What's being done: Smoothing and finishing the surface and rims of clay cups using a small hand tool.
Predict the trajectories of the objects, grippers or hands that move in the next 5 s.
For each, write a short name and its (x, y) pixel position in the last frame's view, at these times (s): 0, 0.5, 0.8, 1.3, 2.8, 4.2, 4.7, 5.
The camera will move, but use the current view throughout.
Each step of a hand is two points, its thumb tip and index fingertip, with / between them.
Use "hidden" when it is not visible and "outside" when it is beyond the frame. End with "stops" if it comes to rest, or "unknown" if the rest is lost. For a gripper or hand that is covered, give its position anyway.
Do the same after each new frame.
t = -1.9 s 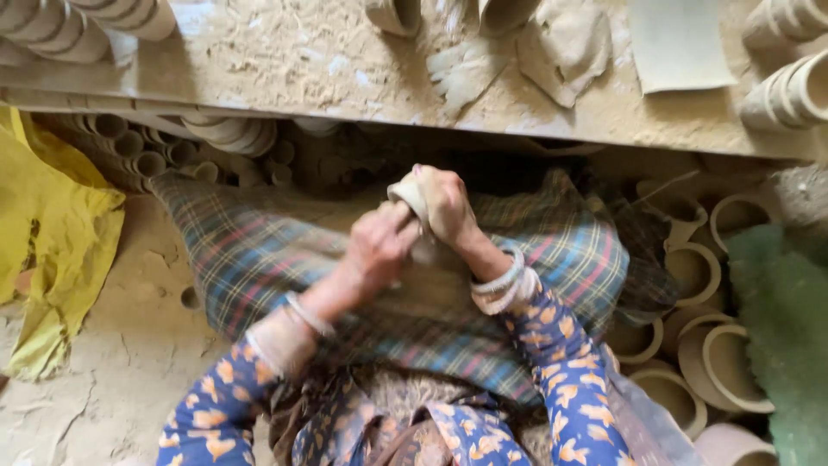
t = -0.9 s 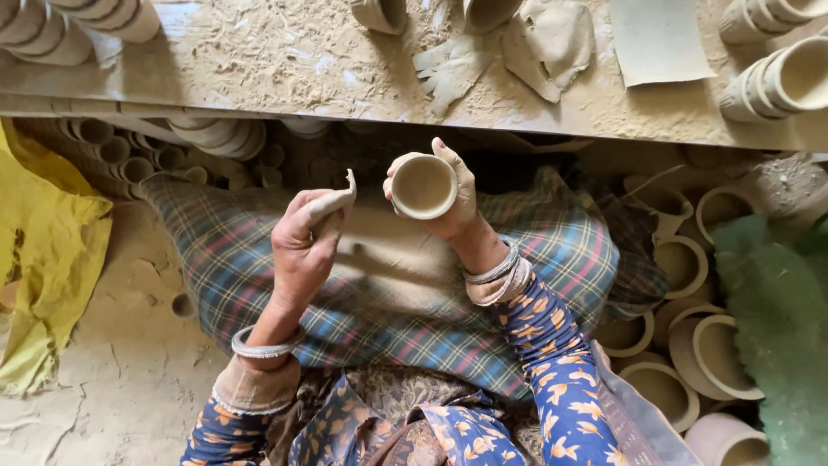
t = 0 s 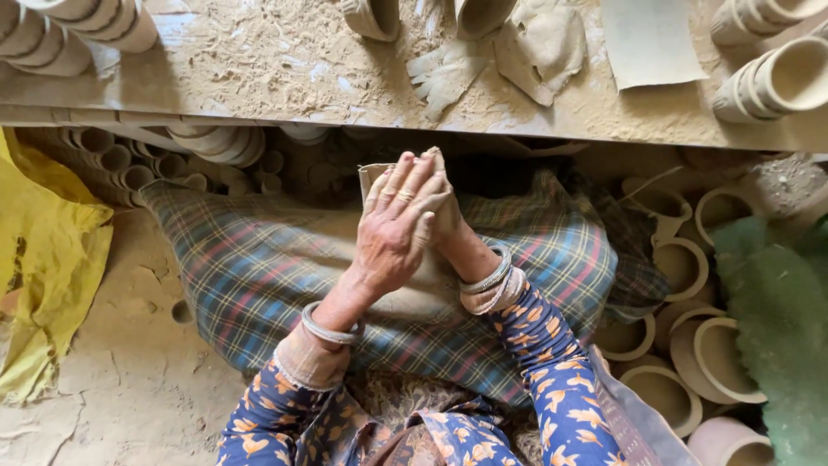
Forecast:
small clay cup: (403, 188) (385, 167) (386, 166) (355, 213) (352, 220) (387, 225) (388, 232) (393, 223)
small worn sandpaper piece: (378, 179) (352, 187) (354, 198) (344, 188) (344, 181) (360, 212) (362, 203) (367, 206)
left hand: (422, 207)/(434, 170) (320, 183)/(344, 152) (317, 189)/(342, 157) (314, 210)/(332, 165) (312, 211)/(336, 173) (375, 236)/(365, 193) (378, 228)/(377, 191) (359, 229)/(364, 195)
right hand: (430, 176)/(417, 161) (388, 194)/(379, 167) (388, 193)/(374, 175) (358, 225)/(353, 205) (365, 239)/(380, 194) (398, 187)/(370, 197) (380, 222)/(368, 200) (392, 206)/(378, 199)

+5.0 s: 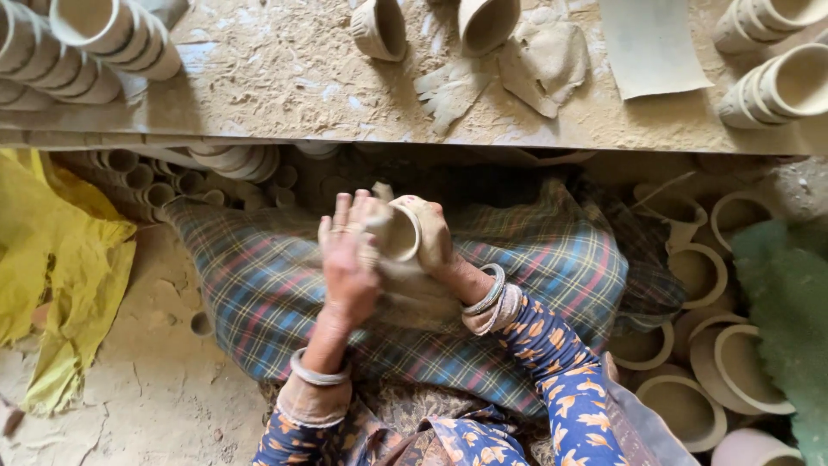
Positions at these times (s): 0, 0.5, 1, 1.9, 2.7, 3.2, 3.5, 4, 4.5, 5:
small clay cup: (400, 232) (407, 223) (382, 224) (386, 245) (398, 230) (406, 221) (395, 219) (403, 222) (416, 221) (422, 215)
small worn sandpaper piece: (375, 215) (307, 232) (347, 228) (342, 230) (388, 227) (330, 238) (305, 244) (312, 244) (431, 270) (437, 267)
left hand: (367, 238)/(372, 204) (305, 255)/(303, 215) (352, 250)/(348, 206) (345, 253)/(341, 205) (400, 258)/(399, 223) (324, 249)/(331, 218) (296, 254)/(298, 216) (325, 258)/(314, 225) (402, 267)/(423, 244) (406, 273)/(422, 244)
right hand: (400, 215)/(386, 209) (421, 185)/(382, 204) (414, 194)/(381, 204) (398, 210)/(366, 227) (408, 215)/(390, 220) (422, 185)/(379, 206) (423, 185)/(374, 208) (418, 188)/(385, 202) (426, 200)/(402, 208) (430, 192)/(409, 198)

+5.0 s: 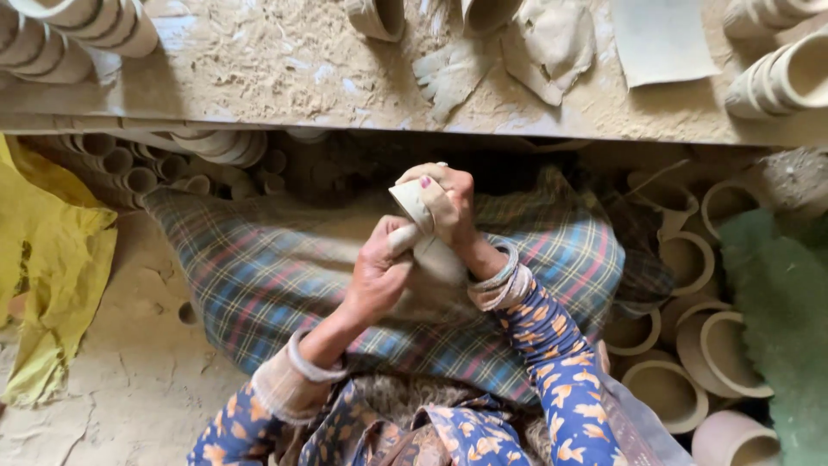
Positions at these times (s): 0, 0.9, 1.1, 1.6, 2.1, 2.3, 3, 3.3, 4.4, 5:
small clay cup: (417, 203) (426, 196) (419, 198) (418, 211) (417, 224) (413, 223) (400, 227) (382, 206) (375, 237) (394, 239)
small worn sandpaper piece: (432, 256) (329, 249) (300, 231) (371, 207) (370, 198) (378, 202) (312, 212) (328, 216) (353, 216) (385, 233)
left hand: (401, 263)/(416, 233) (301, 245)/(314, 215) (306, 250)/(303, 211) (423, 241)/(421, 197) (412, 236)/(416, 195) (408, 231)/(418, 195) (313, 238)/(313, 185) (334, 241)/(321, 190) (325, 206)/(376, 186) (400, 237)/(402, 201)
right hand: (424, 180)/(403, 186) (444, 165)/(394, 190) (435, 171)/(387, 197) (419, 174)/(365, 182) (419, 192)/(376, 178) (408, 200)/(374, 189) (399, 190)/(379, 209) (404, 174)/(374, 186) (362, 264)/(378, 211) (370, 238)/(373, 223)

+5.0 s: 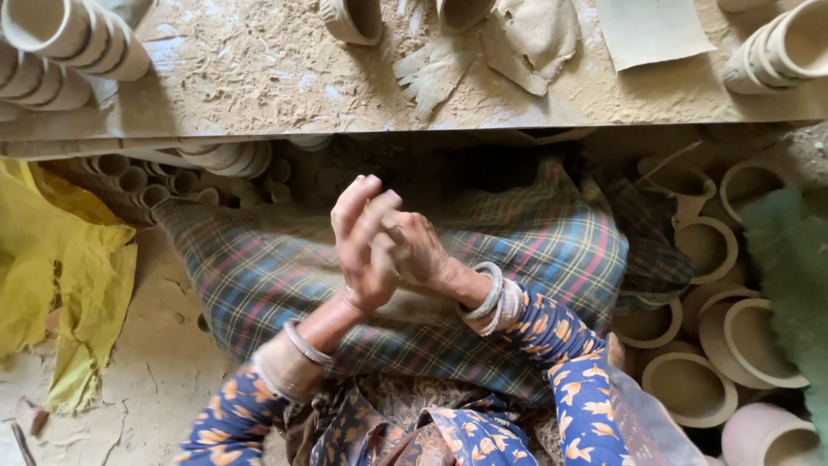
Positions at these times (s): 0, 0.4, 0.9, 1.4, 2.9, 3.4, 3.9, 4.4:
small clay cup: (392, 242) (384, 240) (374, 236) (375, 231) (368, 242) (375, 232) (386, 188) (367, 201)
small worn sandpaper piece: (379, 237) (375, 252) (369, 270) (358, 232) hidden hidden (267, 232) (281, 229)
left hand: (393, 240)/(394, 204) (400, 226)/(386, 191) (355, 200)/(373, 181) (372, 216)/(379, 190) (361, 198)/(381, 185) (338, 174)/(366, 169) (220, 193)/(255, 168) (236, 202)/(265, 185)
right hand: (367, 242)/(371, 227) (364, 235)/(368, 209) (364, 236)/(376, 210) (362, 237)/(371, 222) (356, 248)/(368, 223) (366, 249)/(370, 223) (415, 153)/(363, 167) (369, 153)/(333, 198)

